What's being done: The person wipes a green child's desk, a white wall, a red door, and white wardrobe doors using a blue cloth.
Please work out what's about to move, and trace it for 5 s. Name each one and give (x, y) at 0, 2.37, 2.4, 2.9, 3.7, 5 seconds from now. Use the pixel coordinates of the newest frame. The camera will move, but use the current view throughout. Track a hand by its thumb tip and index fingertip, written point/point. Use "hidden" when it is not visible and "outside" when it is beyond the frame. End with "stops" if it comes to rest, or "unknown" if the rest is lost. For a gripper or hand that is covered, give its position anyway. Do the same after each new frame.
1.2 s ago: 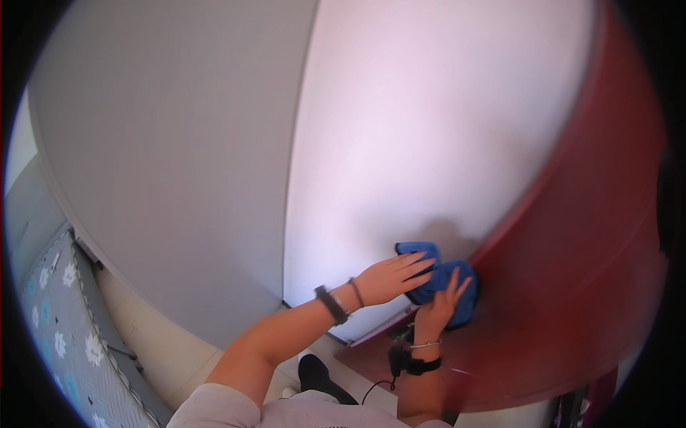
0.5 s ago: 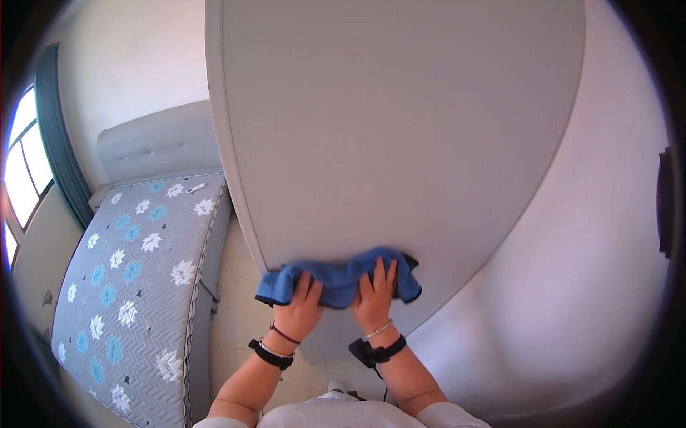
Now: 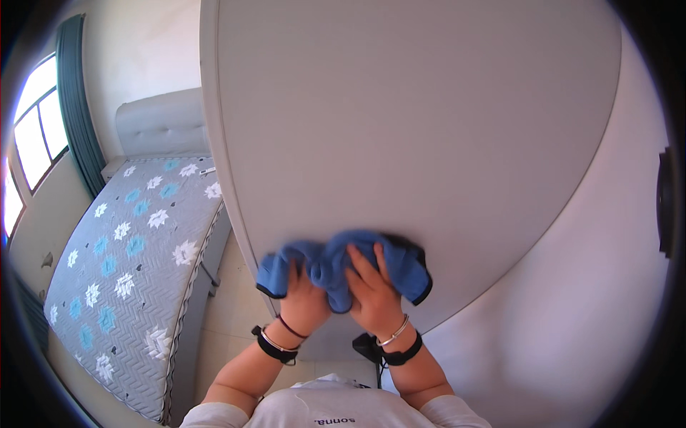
blue cloth with black trim: (343, 270) (352, 285) (352, 291) (371, 286) (423, 266) (450, 250)
left hand: (330, 280)/(326, 252) (338, 290)/(341, 265) (340, 298)/(346, 276) (371, 295)/(391, 276) (412, 282)/(427, 278) (450, 256)/(470, 240)
right hand: (350, 285)/(342, 265) (352, 296)/(352, 275) (348, 303)/(348, 284) (352, 301)/(374, 272) (413, 277)/(453, 260) (457, 259)/(479, 243)

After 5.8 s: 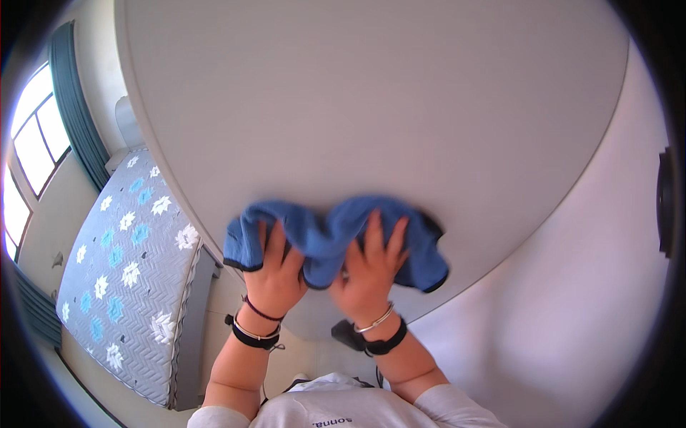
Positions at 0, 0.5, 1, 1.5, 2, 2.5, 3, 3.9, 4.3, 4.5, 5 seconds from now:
blue cloth with black trim: (334, 241) (280, 189) (285, 238) (281, 250) (262, 255) (270, 227) (284, 111) (292, 92) (299, 92) (304, 98) (307, 105)
left hand: (301, 253)/(308, 229) (240, 206)/(216, 171) (265, 257)/(266, 228) (273, 254)/(280, 227) (275, 253)/(298, 234) (275, 211)/(284, 203) (282, 99)/(286, 92) (292, 101)/(299, 87) (302, 105)/(307, 90) (305, 105)/(311, 96) (305, 115)/(311, 102)
right hand: (334, 257)/(338, 230) (299, 214)/(297, 177) (265, 264)/(265, 242) (259, 252)/(255, 229) (227, 234)/(238, 217) (253, 233)/(268, 218) (281, 134)/(291, 112) (277, 105)/(288, 84) (285, 97)/(295, 80) (293, 100)/(302, 85) (299, 106)/(306, 95)

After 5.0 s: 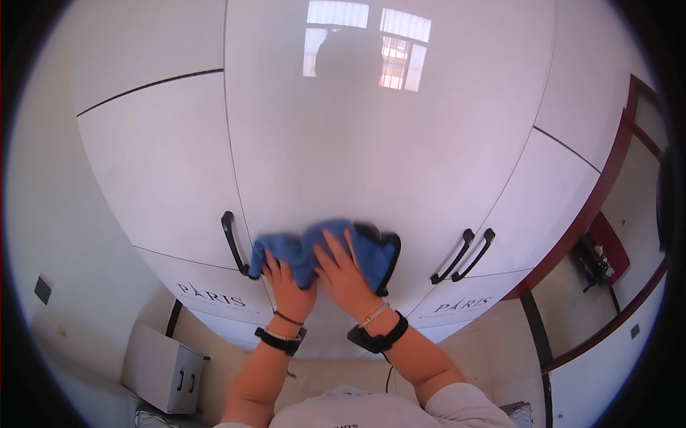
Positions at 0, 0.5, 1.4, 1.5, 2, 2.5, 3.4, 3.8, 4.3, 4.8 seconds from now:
blue cloth with black trim: (324, 253) (284, 128) (327, 215) (340, 254) (309, 250) (304, 290) (356, 279) (392, 259) (373, 293) (367, 315)
left hand: (309, 269)/(303, 248) (276, 160)/(260, 127) (329, 238)/(305, 212) (334, 270)/(321, 248) (312, 263)/(293, 242) (302, 296)/(288, 279) (352, 288)/(344, 269) (373, 275)/(377, 253) (366, 298)/(371, 280) (364, 316)/(372, 304)
right hand: (317, 266)/(315, 242) (282, 141)/(271, 107) (334, 232)/(324, 208) (344, 266)/(341, 251) (308, 261)/(296, 246) (306, 295)/(297, 287) (366, 284)/(358, 272) (402, 264)/(403, 245) (371, 302)/(376, 284) (358, 324)/(363, 309)

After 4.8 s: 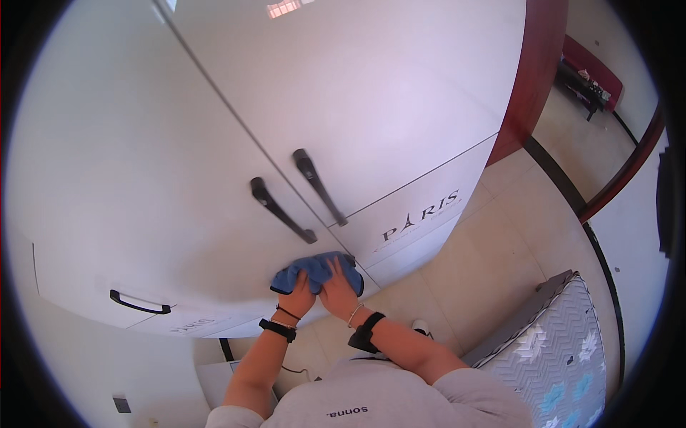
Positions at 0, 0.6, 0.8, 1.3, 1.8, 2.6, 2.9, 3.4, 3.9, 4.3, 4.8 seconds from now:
blue cloth with black trim: (318, 274) (344, 258) (391, 225) (393, 226) (388, 229) (427, 165) (407, 194) (394, 161) (373, 100) (290, 50) (213, 123)
left hand: (315, 278)/(314, 262) (337, 266)/(341, 249) (379, 241)/(389, 222) (386, 235)/(395, 220) (380, 237)/(387, 221) (432, 176)/(440, 148) (396, 205)/(409, 183) (391, 171)/(407, 144) (349, 116)/(378, 72) (223, 99)/(255, 23) (194, 189)/(179, 131)
right hand: (318, 286)/(313, 268) (341, 265)/(344, 243) (372, 231)/(385, 211) (376, 229)/(385, 210) (375, 236)/(379, 214) (423, 173)/(424, 159) (398, 197)/(415, 174) (396, 177)/(410, 145) (384, 137)/(404, 90) (354, 73)/(347, 23) (252, 116)/(217, 75)

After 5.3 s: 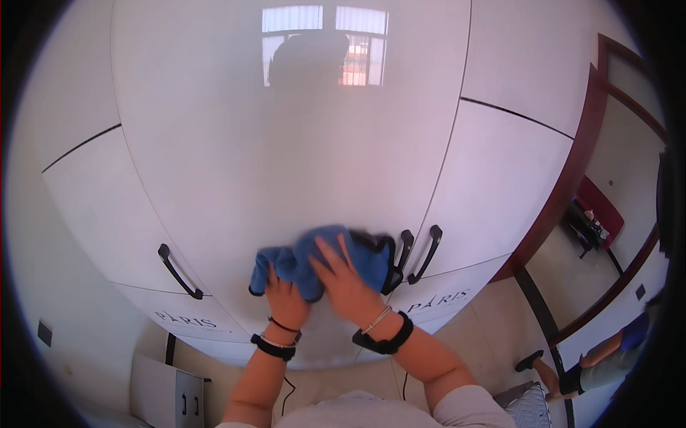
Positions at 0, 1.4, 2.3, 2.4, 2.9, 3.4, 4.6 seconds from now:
blue cloth with black trim: (324, 263) (223, 292) (132, 406) (133, 404) (101, 378) (72, 326) (91, 333)
white wardrobe door with black handle: (113, 219) (133, 233) (74, 316) (80, 315) (68, 305) (61, 298) (57, 296)
left hand: (307, 274)/(298, 248) (210, 293)/(200, 280) outside/(122, 417) outside/(121, 413) (102, 397)/(87, 392) (81, 358)/(60, 339) (106, 353)/(85, 344)
right hand: (329, 276)/(309, 255) (227, 304)/(210, 291) (143, 412)/(120, 412) (142, 411)/(121, 411) (115, 385)/(96, 378) (82, 319)/(65, 310) (96, 336)/(78, 337)

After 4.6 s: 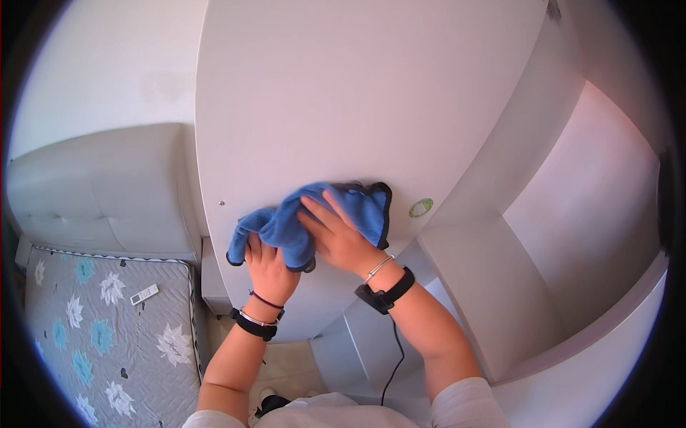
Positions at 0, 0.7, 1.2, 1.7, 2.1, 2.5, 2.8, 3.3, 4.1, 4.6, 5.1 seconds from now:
blue cloth with black trim: (311, 223) (372, 194) (379, 222) (386, 234) (368, 236) (346, 275) (358, 275) (342, 261) (258, 267) (247, 257) (230, 241)
white wardrobe door with black handle: (327, 166) (327, 166) (327, 166) (327, 166) (327, 166) (327, 166) (327, 166) (327, 166) (327, 166) (330, 155) (317, 153)
left hand: (291, 246)/(287, 216) (346, 213)/(358, 191) (369, 228)/(383, 215) (376, 238)/(395, 227) (366, 243)/(393, 229) (341, 281)/(363, 271) (351, 283)/(370, 273) (333, 262)/(359, 247) (245, 272)/(243, 250) (229, 252)/(230, 231) (188, 216)/(204, 202)
right hand: (314, 233)/(296, 209) (377, 193)/(391, 160) (369, 217)/(403, 197) (374, 233)/(381, 216) (347, 244)/(374, 227) (314, 287)/(329, 270) (318, 285)/(331, 268) (313, 272)/(323, 255) (252, 276)/(243, 257) (239, 269)/(228, 244) (217, 256)/(201, 227)

